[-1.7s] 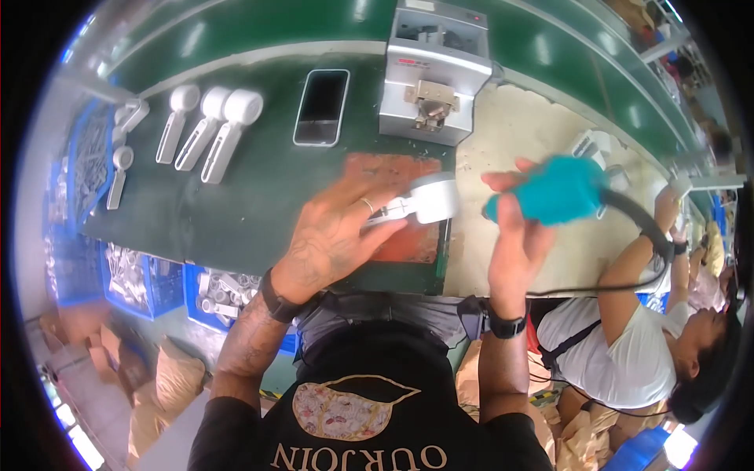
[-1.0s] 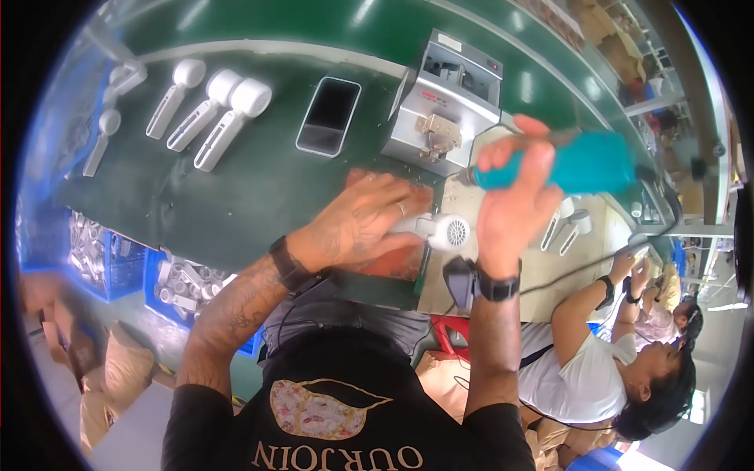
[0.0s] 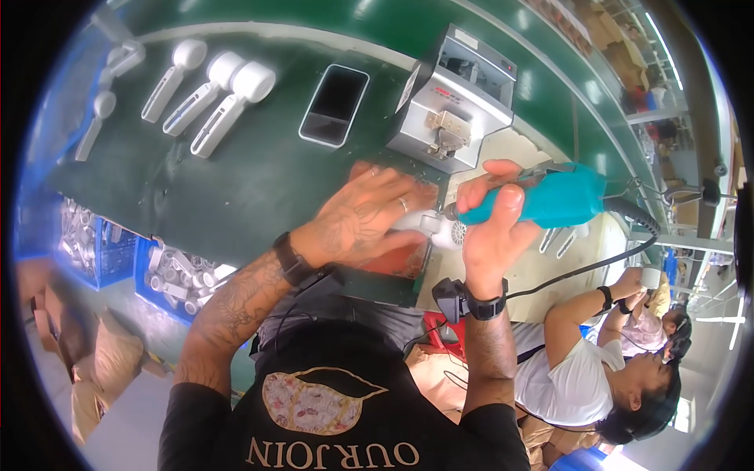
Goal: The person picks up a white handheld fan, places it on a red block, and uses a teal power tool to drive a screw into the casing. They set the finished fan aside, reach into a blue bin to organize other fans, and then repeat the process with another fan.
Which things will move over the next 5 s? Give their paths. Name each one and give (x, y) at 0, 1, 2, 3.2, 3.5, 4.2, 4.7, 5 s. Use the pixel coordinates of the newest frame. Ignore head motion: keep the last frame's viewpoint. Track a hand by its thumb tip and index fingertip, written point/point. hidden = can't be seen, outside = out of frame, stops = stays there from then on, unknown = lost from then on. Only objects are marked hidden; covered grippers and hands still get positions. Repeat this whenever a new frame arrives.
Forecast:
teal electric screwdriver: (540, 200) (534, 119) (507, 198) (504, 250) (509, 278) (510, 297) (532, 270) (538, 257)
white handheld fan: (422, 225) (416, 221) (411, 217) (236, 77) (239, 94) stops
white handheld fan: hidden hidden hidden hidden hidden (531, 162) (526, 197) (462, 224)
left hand: (419, 237)/(427, 204) (419, 235)/(428, 197) (409, 222)/(423, 191) (231, 91)/(223, 66) (476, 191)/(486, 169) (532, 185)/(525, 158) (518, 202)/(513, 181) (446, 236)/(440, 220)
right hand: (516, 187)/(492, 165) (506, 96)/(488, 93) (447, 214)/(449, 196) (483, 277)/(488, 242) (485, 298)/(489, 265) (483, 310)/(490, 275) (507, 268)/(514, 248) (511, 251)/(503, 231)

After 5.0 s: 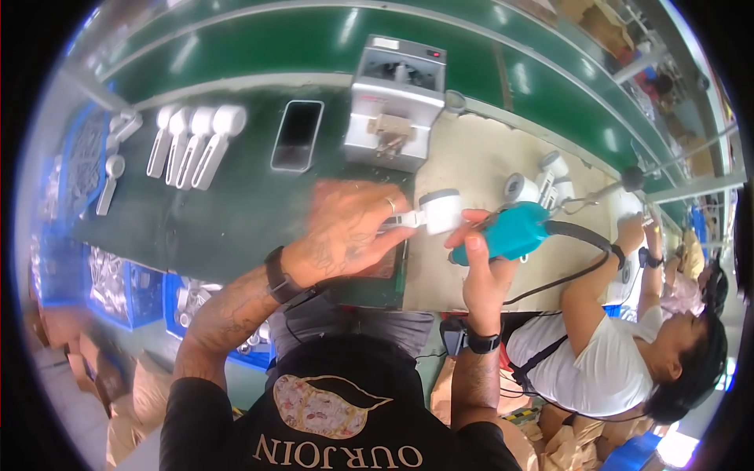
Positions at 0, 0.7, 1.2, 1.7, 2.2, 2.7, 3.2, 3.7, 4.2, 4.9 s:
teal electric screwdriver: (507, 233) (440, 90) (468, 157) (461, 171) (464, 118) (439, 108) (468, 194) (457, 197) (514, 294) (526, 332)
white handheld fan: (419, 217) (379, 223) (388, 222) (388, 224) (390, 222) (384, 221) (383, 222) (377, 221) (256, 147) (226, 148)
white handheld fan: (517, 192) (517, 192) (517, 192) (517, 192) (517, 192) (517, 192) (517, 192) (517, 192) (517, 192) (519, 209)
left hand: (406, 231)/(396, 217) (389, 239)/(390, 200) (387, 235)/(387, 198) (388, 239)/(385, 205) (388, 236)/(385, 200) (377, 233)/(384, 204) (378, 230)/(389, 200) (373, 228)/(382, 199) (246, 172)/(242, 148) (529, 229)/(503, 214)
right hand: (469, 231)/(466, 216) (409, 82)/(397, 89) (437, 146)/(421, 144) (423, 166)/(412, 172) (426, 103)/(412, 105) (397, 103)/(394, 113) (433, 192)/(422, 178) (420, 199)/(412, 192) (523, 314)/(481, 272) (502, 353)/(486, 304)

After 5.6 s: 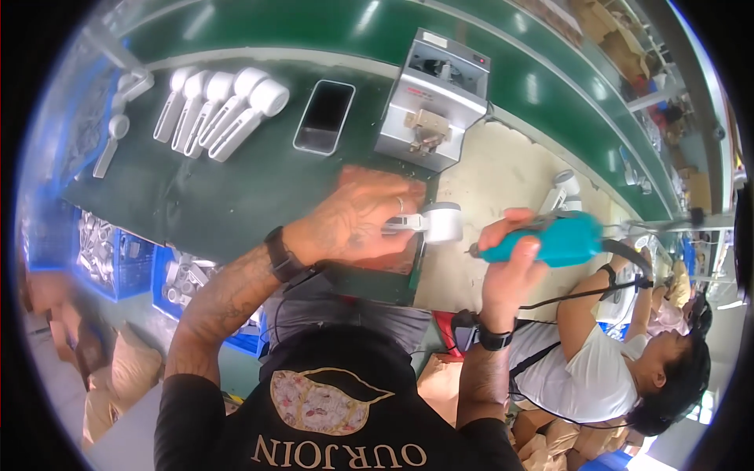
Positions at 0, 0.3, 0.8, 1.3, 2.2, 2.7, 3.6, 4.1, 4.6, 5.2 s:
teal electric screwdriver: (545, 241) (537, 143) (489, 106) (510, 176) (499, 101) (521, 181) (507, 204) (514, 231) (535, 302) (532, 315)
white handheld fan: (422, 223) (413, 228) (401, 214) (406, 216) (401, 214) (414, 215) (411, 212) (418, 234) (281, 115) (254, 112)
left hand: (410, 233)/(414, 213) (412, 237)/(411, 210) (409, 232)/(412, 196) (412, 235)/(407, 204) (414, 231)/(416, 195) (408, 218)/(414, 191) (404, 218)/(414, 198) (409, 241)/(420, 214) (273, 134)/(269, 116) (546, 201)/(547, 179)
right hand: (533, 240)/(508, 212) (519, 127)/(488, 113) (455, 96)/(440, 103) (481, 163)/(459, 156) (465, 85)/(452, 87) (495, 169)/(472, 155) (475, 199)/(459, 190) (498, 235)/(470, 211) (528, 312)/(499, 266) (510, 332)/(489, 285)

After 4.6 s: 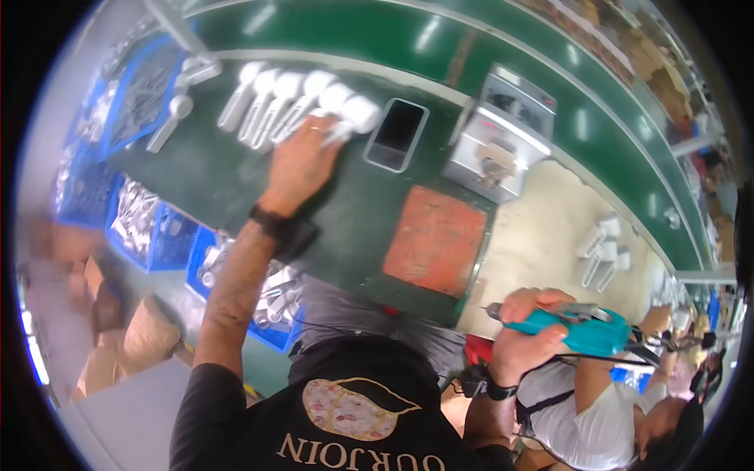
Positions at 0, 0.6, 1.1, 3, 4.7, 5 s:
teal electric screwdriver: (569, 329) (562, 342) (568, 333) (562, 218) (562, 232) (547, 233)
white handheld fan: (345, 125) (316, 112) stops
white handheld fan: (598, 237) (598, 237) (585, 215) (464, 242) (461, 236) (458, 238)
left hand: (335, 142)/(332, 124) (584, 236)/(587, 214) (572, 218)/(568, 205) (460, 253)/(465, 223) (455, 243)/(466, 219) (454, 245)/(468, 216)
right hand: (562, 336)/(539, 293) (542, 355)/(526, 311) (543, 333)/(541, 302) (541, 203)/(519, 189) (540, 225)/(519, 206) (519, 227)/(505, 218)

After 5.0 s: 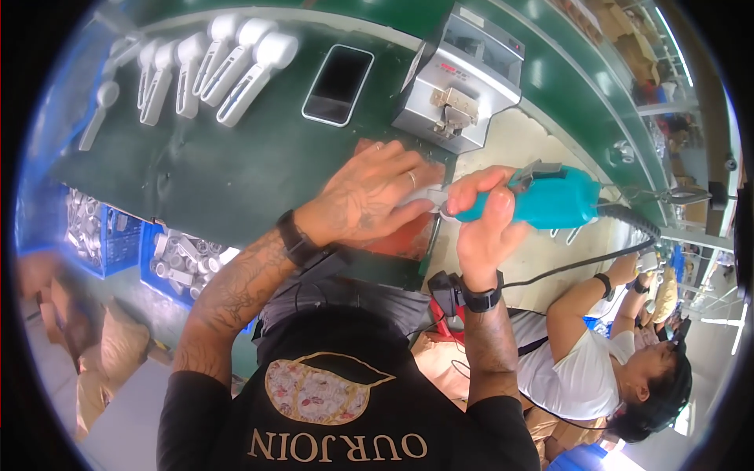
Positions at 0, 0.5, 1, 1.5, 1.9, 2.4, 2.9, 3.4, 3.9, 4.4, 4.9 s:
teal electric screwdriver: (533, 198) (561, 235) (550, 286) (560, 320) (567, 272) (597, 212) (537, 93) (545, 173) (533, 166) (537, 92) (548, 196)
white handheld fan: (424, 198) (439, 236) (276, 64) (267, 80) stops
white handheld fan: (565, 211) (565, 211) (565, 211) (564, 204) (538, 222) (438, 221) (421, 201) (431, 203) (429, 200) (421, 200) (432, 201)
left hand: (421, 206)/(436, 174) (410, 237)/(427, 224) (303, 91)/(308, 59) (559, 219)/(556, 189) (524, 228)/(525, 211) (427, 217)/(433, 193) (428, 216)/(438, 178) (424, 212)/(431, 181) (427, 212)/(432, 182) (425, 211)/(435, 183) (419, 204)/(437, 176)
right hand: (502, 191)/(482, 178) (571, 242)/(522, 202) (530, 301)/(504, 255) (546, 335)/(526, 288) (554, 268)/(543, 247) (592, 206)/(552, 163) (507, 74)/(486, 74) (521, 159)/(493, 141) (502, 154)/(480, 155) (510, 73)/(491, 70) (528, 187)/(497, 161)

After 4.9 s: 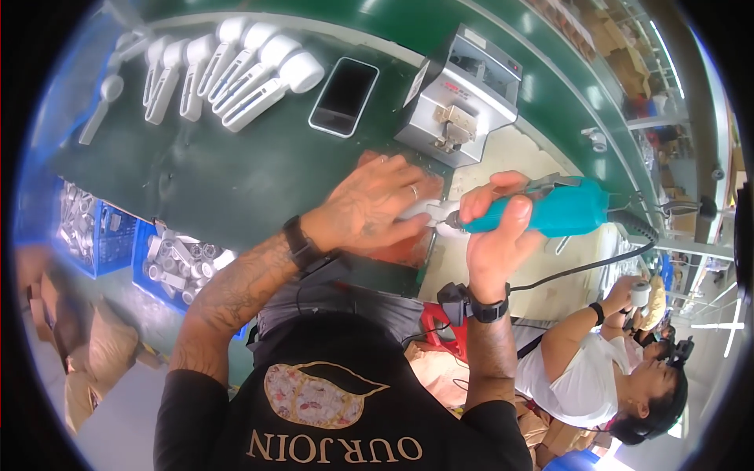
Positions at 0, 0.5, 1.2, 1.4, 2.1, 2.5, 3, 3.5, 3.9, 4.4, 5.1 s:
teal electric screwdriver: (542, 210) (526, 213) (561, 310) (550, 295) (540, 326) (547, 316) (578, 212) (531, 112) (539, 186) (536, 184) (541, 150)
white handheld fan: (431, 213) (424, 212) (339, 135) (303, 94) (266, 86) stops
white handheld fan: hidden hidden (555, 216) (555, 216) (555, 216) (540, 229) (449, 217) (423, 211) (429, 213) (432, 213) (436, 211)
left hand: (419, 216)/(437, 189) (419, 220)/(434, 190) (328, 156)/(327, 128) (293, 113)/(288, 91) (547, 240)/(533, 217) (524, 231)/(524, 214) (424, 216)/(432, 195) (422, 227)/(436, 194) (422, 225)/(431, 194) (423, 226)/(431, 196) (420, 223)/(436, 185)
right hand: (524, 201)/(495, 176) (498, 210)/(477, 197) (574, 333)/(539, 273) (558, 309)/(517, 255) (522, 345)/(500, 296) (530, 328)/(519, 287) (573, 203)/(537, 167) (506, 100)/(485, 98) (521, 171)/(492, 156) (513, 172)/(487, 162) (512, 130)/(488, 125)

